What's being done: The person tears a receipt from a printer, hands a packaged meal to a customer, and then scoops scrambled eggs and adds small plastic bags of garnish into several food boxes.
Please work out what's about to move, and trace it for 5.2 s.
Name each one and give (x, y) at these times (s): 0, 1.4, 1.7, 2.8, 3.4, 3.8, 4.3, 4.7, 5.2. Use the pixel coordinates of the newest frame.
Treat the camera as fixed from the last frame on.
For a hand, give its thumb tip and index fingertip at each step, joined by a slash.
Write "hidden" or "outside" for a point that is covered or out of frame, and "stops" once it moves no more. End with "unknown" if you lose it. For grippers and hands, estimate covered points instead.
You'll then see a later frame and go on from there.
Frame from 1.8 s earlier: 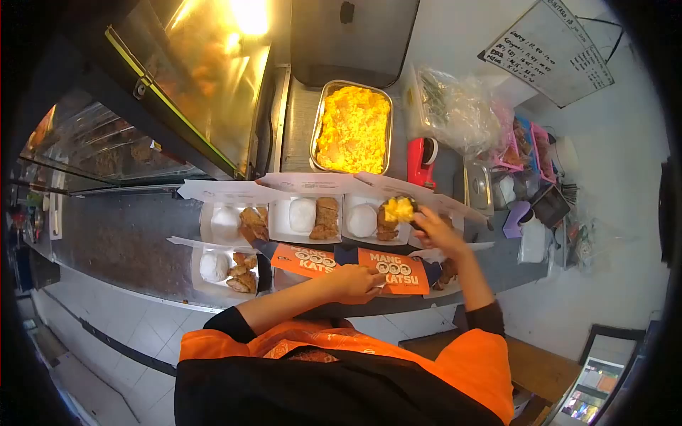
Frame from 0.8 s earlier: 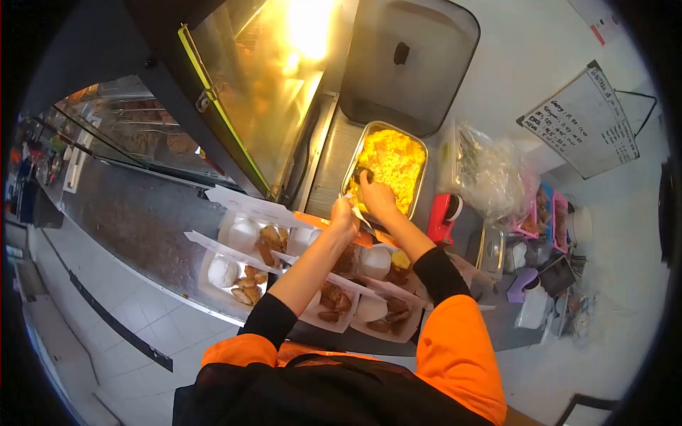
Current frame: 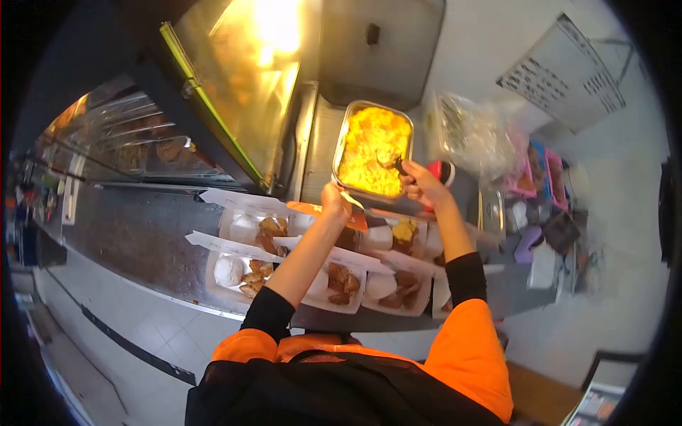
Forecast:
black serving spoon: (393, 162) (356, 145) (349, 173) (461, 257) (365, 136) (347, 172) (349, 176) (363, 174) (481, 225)
white paper receipt: (351, 199) (347, 190) (347, 190) hidden hidden (345, 184) (341, 188) (341, 191) (340, 182)
left hand: (342, 184)/(343, 178) (343, 179)/(342, 171) (341, 180)/(343, 175) (448, 316)/(458, 305) (346, 165)/(354, 159) (335, 174)/(338, 172) (334, 175)/(340, 173) (333, 180)/(331, 178) (336, 175)/(344, 174)
right hand: (405, 162)/(405, 168) (360, 156)/(357, 140) (356, 180)/(356, 168) (461, 271)/(467, 265) (372, 147)/(372, 138) (357, 182)/(354, 166) (354, 186)/(357, 175) (369, 169)/(367, 175) (492, 232)/(482, 235)

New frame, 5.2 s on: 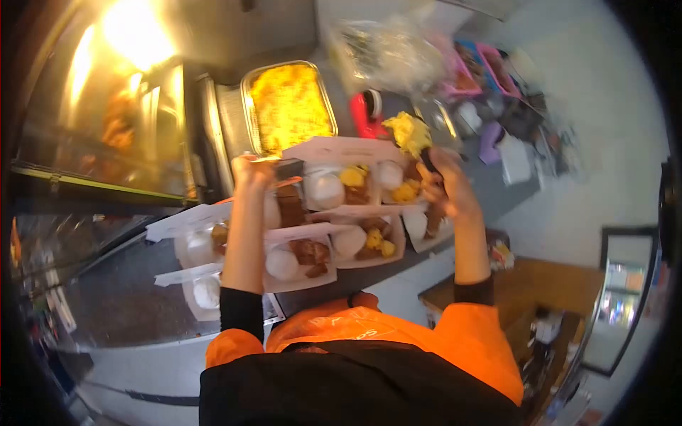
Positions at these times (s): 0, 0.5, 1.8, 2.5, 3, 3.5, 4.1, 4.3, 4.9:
black serving spoon: (420, 147) (457, 222) (269, 149) (317, 133) (293, 213) (287, 119) (264, 114) (271, 126) (314, 110)
white paper receipt: (263, 160) (267, 158) (274, 168) (260, 242) (250, 245) (231, 146) (273, 158) (267, 158) (265, 157)
left hand: (255, 155)/(265, 149) (250, 151)/(257, 157) (260, 160)/(265, 153) (255, 254)/(257, 229) (247, 256)/(246, 232) (213, 138)/(218, 125) (259, 148)/(265, 134) (256, 151)/(256, 142) (249, 150)/(251, 148)
right hand: (436, 150)/(425, 157) (454, 234)/(468, 224) (283, 154)/(276, 140) (332, 125)/(318, 128) (313, 223)/(298, 207) (306, 134)/(302, 110) (278, 118)/(269, 102) (280, 128)/(276, 117) (319, 106)/(322, 116)

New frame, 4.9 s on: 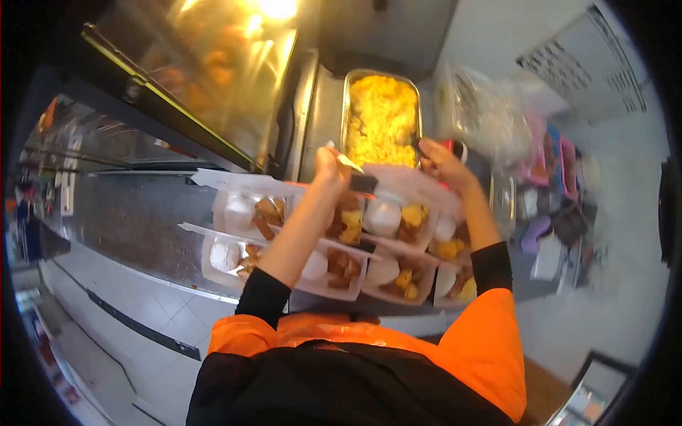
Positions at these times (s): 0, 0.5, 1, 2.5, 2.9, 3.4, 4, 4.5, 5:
black serving spoon: (416, 143) (388, 295) (425, 267) (382, 135) (352, 125) (267, 208) (382, 128) (370, 156) (342, 137)
white paper receipt: (346, 161) (342, 155) (346, 164) (348, 171) (279, 237) (275, 290) (335, 110) (331, 127) (327, 142)
left hand: (335, 147)/(337, 146) (333, 141)/(333, 139) (332, 141)/(332, 145) (338, 155)/(342, 141) (277, 244)/(275, 216) (277, 298)/(273, 278) (333, 110)/(338, 106) (350, 160)/(355, 164) (329, 132)/(337, 134)
right hand: (423, 142)/(420, 152) (392, 313)/(394, 296) (435, 289)/(428, 268) (392, 132)/(389, 138) (372, 127)/(366, 135) (287, 209)/(266, 202) (390, 133)/(392, 124) (374, 162)/(378, 155) (350, 143)/(352, 128)

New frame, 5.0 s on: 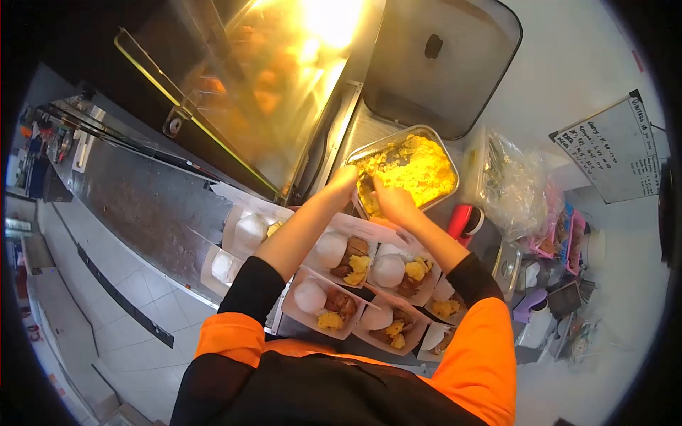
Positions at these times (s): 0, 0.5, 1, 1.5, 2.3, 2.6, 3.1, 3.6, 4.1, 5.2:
black serving spoon: (369, 183) (387, 169) (375, 191) (375, 196) (412, 184) (380, 196) (385, 201) (377, 200) (419, 186) (303, 271)
white paper receipt: (354, 188) (347, 198) (351, 213) (354, 211) (358, 213) (357, 221) (358, 218) (356, 216) hidden (169, 338)
left hand: (357, 173)/(364, 176) (357, 181)/(363, 182) (359, 188)/(365, 193) (363, 187)/(366, 193) (369, 197)/(376, 195) (369, 207)/(375, 203) (363, 204)/(370, 204) (357, 206)/(366, 202) (360, 194)/(365, 195) (162, 335)/(168, 316)
right hand: (375, 192)/(380, 176) (391, 175)/(389, 181) (373, 196)/(374, 200) (373, 208)/(379, 191) (416, 197)/(417, 202) (380, 212)/(386, 200) (389, 205)/(390, 212) (378, 216)/(384, 204) (429, 195)/(420, 190) (303, 321)/(305, 334)

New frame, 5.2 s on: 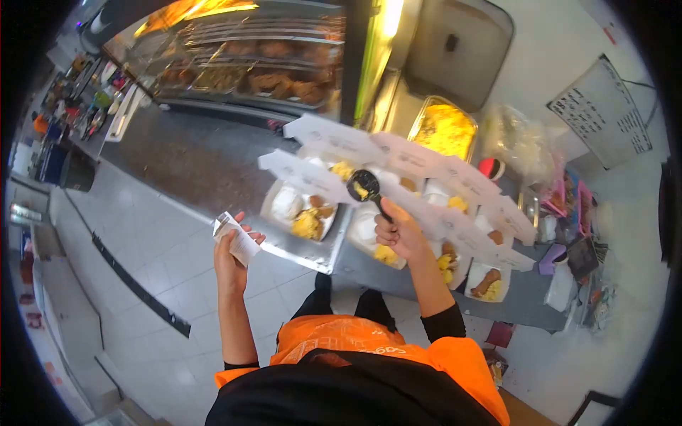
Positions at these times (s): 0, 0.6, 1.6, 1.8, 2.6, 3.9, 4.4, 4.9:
black serving spoon: (369, 192) (456, 148) stops
white paper receipt: (237, 239) (515, 178) (518, 190) (524, 197) (401, 169) (386, 198) (382, 197) (479, 230)
bunch of small garnish bags: hidden hidden (527, 133) (528, 138) (436, 190) (417, 219) (498, 238) (499, 268)
left hand: (232, 230)/(241, 215) (504, 148)/(523, 157) (502, 158)/(531, 161) (510, 163)/(539, 171) (427, 175)/(420, 171) (409, 206)/(403, 206) (409, 206)/(395, 212) (488, 247)/(486, 246)
right hand: (389, 200)/(389, 216) (517, 134)/(518, 137) (524, 131)/(527, 125) (533, 134)/(535, 125) (451, 182)/(445, 171) (432, 214)/(434, 202) (504, 239)/(506, 229) (502, 266)/(499, 257)

